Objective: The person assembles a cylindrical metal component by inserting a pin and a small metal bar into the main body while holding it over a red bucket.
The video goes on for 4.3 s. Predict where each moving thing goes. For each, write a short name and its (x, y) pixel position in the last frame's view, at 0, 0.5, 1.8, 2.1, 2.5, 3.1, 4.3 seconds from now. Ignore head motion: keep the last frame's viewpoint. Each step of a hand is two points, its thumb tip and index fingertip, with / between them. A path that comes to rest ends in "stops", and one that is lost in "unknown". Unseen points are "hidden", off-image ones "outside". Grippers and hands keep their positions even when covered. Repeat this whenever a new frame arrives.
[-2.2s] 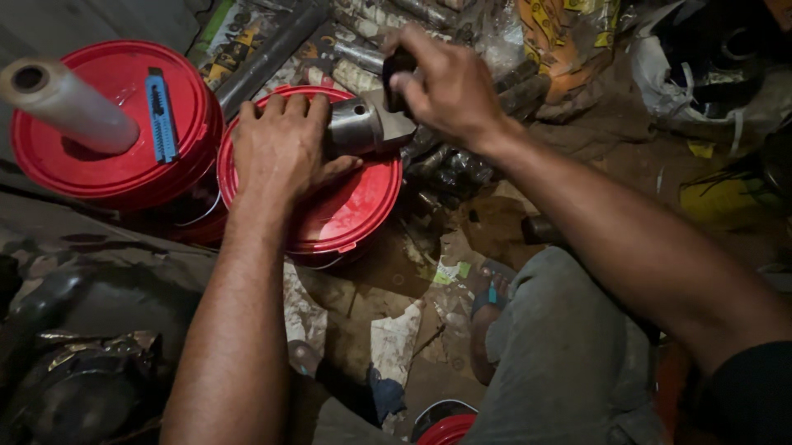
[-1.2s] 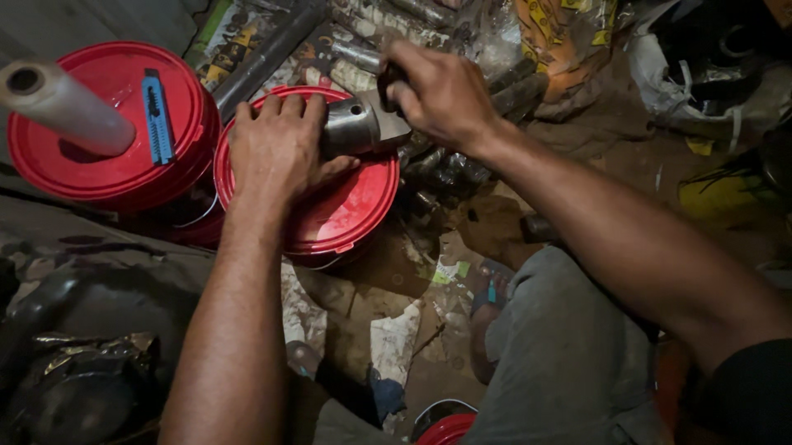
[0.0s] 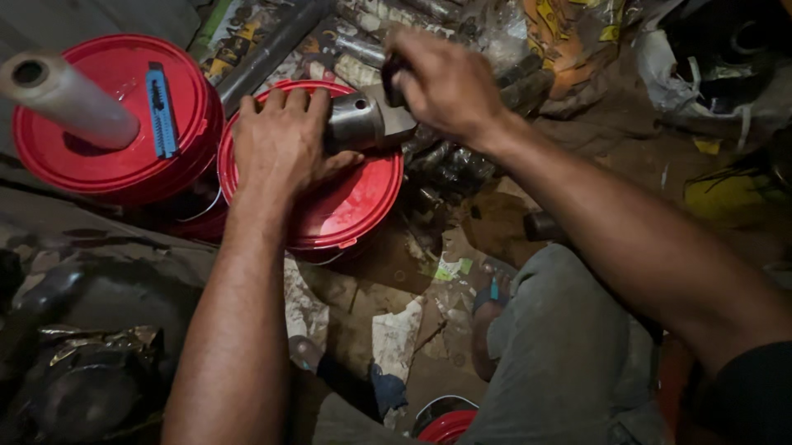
left hand: (352, 164)/(315, 99) (357, 163)/(320, 95) (358, 164)/(321, 94) (354, 167)/(318, 91) (347, 162)/(313, 99) (344, 163)/(313, 95) (353, 168)/(322, 78)
right hand: (404, 72)/(393, 51) (407, 56)/(403, 34) (408, 81)/(395, 56) (409, 76)/(397, 56) (358, 138)/(337, 122) outside (400, 114)/(394, 53)

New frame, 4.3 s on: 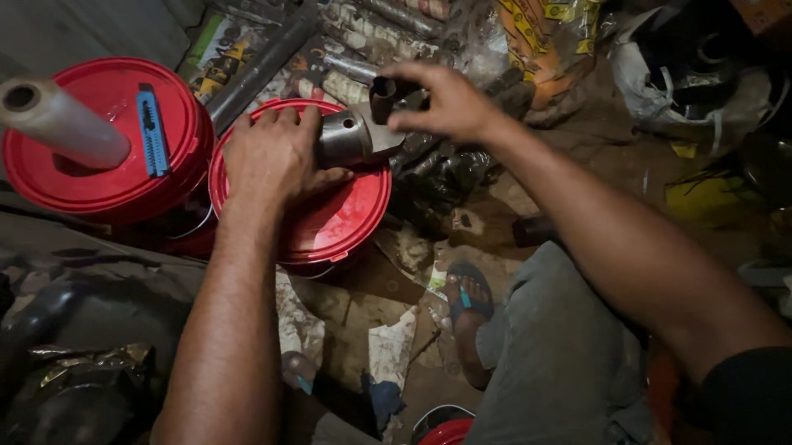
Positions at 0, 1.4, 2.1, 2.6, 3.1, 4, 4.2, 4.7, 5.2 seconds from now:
rolled reddish-brown sandpaper: (382, 99) (414, 64) (412, 75) (395, 86) (392, 78) (367, 75) (363, 78) (373, 73) (386, 58)
left hand: (343, 182)/(310, 96) (343, 179)/(308, 117) (360, 174)/(310, 109) (388, 125)/(357, 101) (362, 118)/(352, 88) (343, 79)/(334, 68) (350, 85)/(339, 66) (350, 86)/(340, 74) (365, 96)/(352, 75)
right hand: (386, 128)/(379, 72) (426, 50)/(423, 27) (411, 78)/(401, 31) (394, 85)/(390, 60) (396, 73)/(394, 59) (376, 85)/(366, 65) (377, 73)/(366, 70) (379, 74)/(375, 53) (375, 65)/(378, 50)

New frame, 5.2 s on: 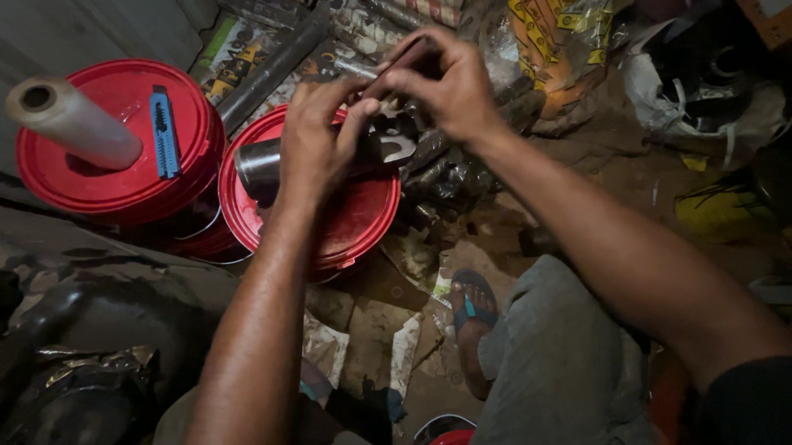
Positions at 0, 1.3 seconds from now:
rolled reddish-brown sandpaper: (396, 69) (397, 102)
left hand: (375, 106)/(362, 86) (380, 187)/(330, 111)
right hand: (386, 76)/(389, 62) (389, 114)/(395, 102)

